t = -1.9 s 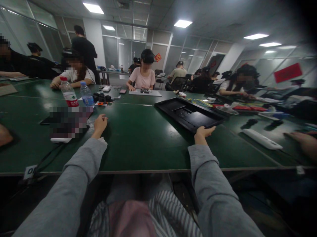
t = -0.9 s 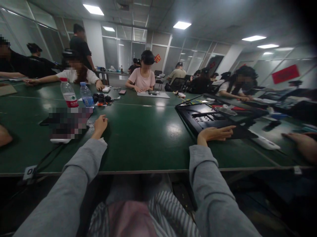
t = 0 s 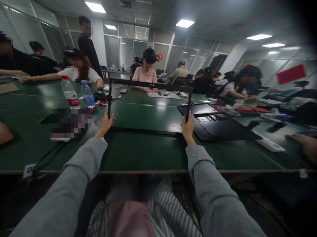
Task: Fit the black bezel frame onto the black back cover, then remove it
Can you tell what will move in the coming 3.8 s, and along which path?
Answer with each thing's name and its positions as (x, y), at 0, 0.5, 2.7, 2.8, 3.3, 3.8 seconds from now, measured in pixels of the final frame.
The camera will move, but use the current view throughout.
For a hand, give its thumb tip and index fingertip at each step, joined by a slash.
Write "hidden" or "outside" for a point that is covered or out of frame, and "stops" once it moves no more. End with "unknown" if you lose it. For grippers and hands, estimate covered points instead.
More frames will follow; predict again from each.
black bezel frame: (150, 107) (143, 119) (152, 101) (150, 104) (146, 112) (145, 114)
black back cover: (215, 122) (215, 122) (161, 114) (154, 114) (147, 114) (145, 115)
left hand: (113, 115)/(110, 112) (112, 121)/(110, 120) (122, 120)/(117, 118) (123, 121)/(118, 119) (121, 123)/(119, 120) (121, 125)/(119, 122)
right hand: (184, 118)/(189, 113) (178, 126)/(176, 123) (179, 122)/(182, 114) (178, 121)/(178, 116) (177, 118)/(178, 114) (175, 121)/(178, 116)

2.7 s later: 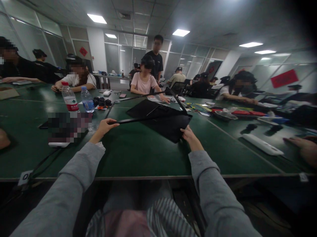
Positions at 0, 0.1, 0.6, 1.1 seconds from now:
black bezel frame: (150, 106) (149, 108) (145, 116) (144, 118)
black back cover: (159, 118) (152, 118) (146, 118) (143, 119)

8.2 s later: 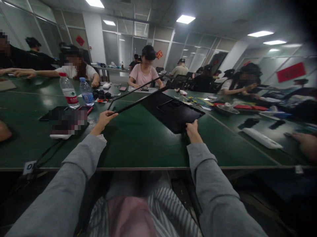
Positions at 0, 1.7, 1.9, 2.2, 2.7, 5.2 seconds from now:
black bezel frame: (140, 93) (146, 114) (145, 114) (146, 114) (146, 116) (159, 100)
black back cover: (172, 110) (146, 114) (145, 115) (146, 115) (146, 117) (213, 119)
left hand: (121, 113)/(116, 114) (113, 115)/(111, 113) (113, 115)/(112, 115) (113, 115)/(112, 116) (112, 114)/(109, 117) (112, 111)/(105, 106)

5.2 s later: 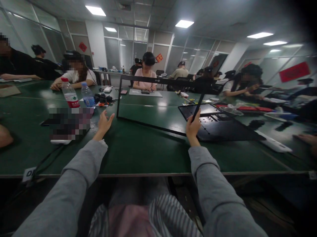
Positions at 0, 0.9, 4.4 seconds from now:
black bezel frame: (159, 103) (145, 120) (146, 116)
black back cover: (216, 122) (216, 122) (147, 116)
left hand: (113, 115)/(106, 110) (113, 123)/(112, 122) unknown
right hand: (191, 117)/(196, 109) (178, 126)/(177, 122) (177, 124)/(179, 119)

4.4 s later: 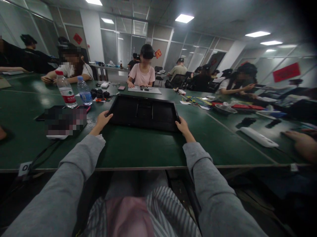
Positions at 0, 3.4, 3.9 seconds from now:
black bezel frame: (144, 112) (150, 103) (141, 113)
black back cover: (144, 113) (204, 118) (204, 118)

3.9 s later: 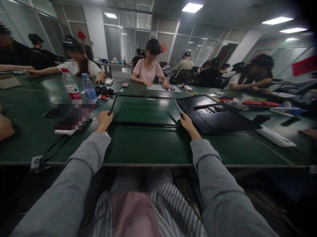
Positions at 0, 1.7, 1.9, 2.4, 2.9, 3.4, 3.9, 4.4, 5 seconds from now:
black bezel frame: (146, 110) (147, 112) (148, 110) (150, 100) (150, 93) (150, 104) (147, 107) stops
black back cover: (212, 115) (212, 115) (212, 115) (213, 112) (179, 107) (149, 109) stops
left hand: (113, 114)/(111, 114) (128, 122)/(123, 120) (127, 120)/(123, 119) (126, 114)/(122, 114) (124, 111)/(119, 111) (125, 116)/(121, 113) (126, 122)/(122, 119) (117, 112)/(115, 110) (115, 113)/(113, 113)
right hand: (179, 118)/(179, 112) (182, 119)/(182, 112) (199, 117)/(208, 111) (214, 126)/(231, 127) (189, 115)/(197, 109) (184, 108)/(183, 109) (181, 115)/(182, 109) (180, 116)/(181, 112) (180, 116)/(181, 112)

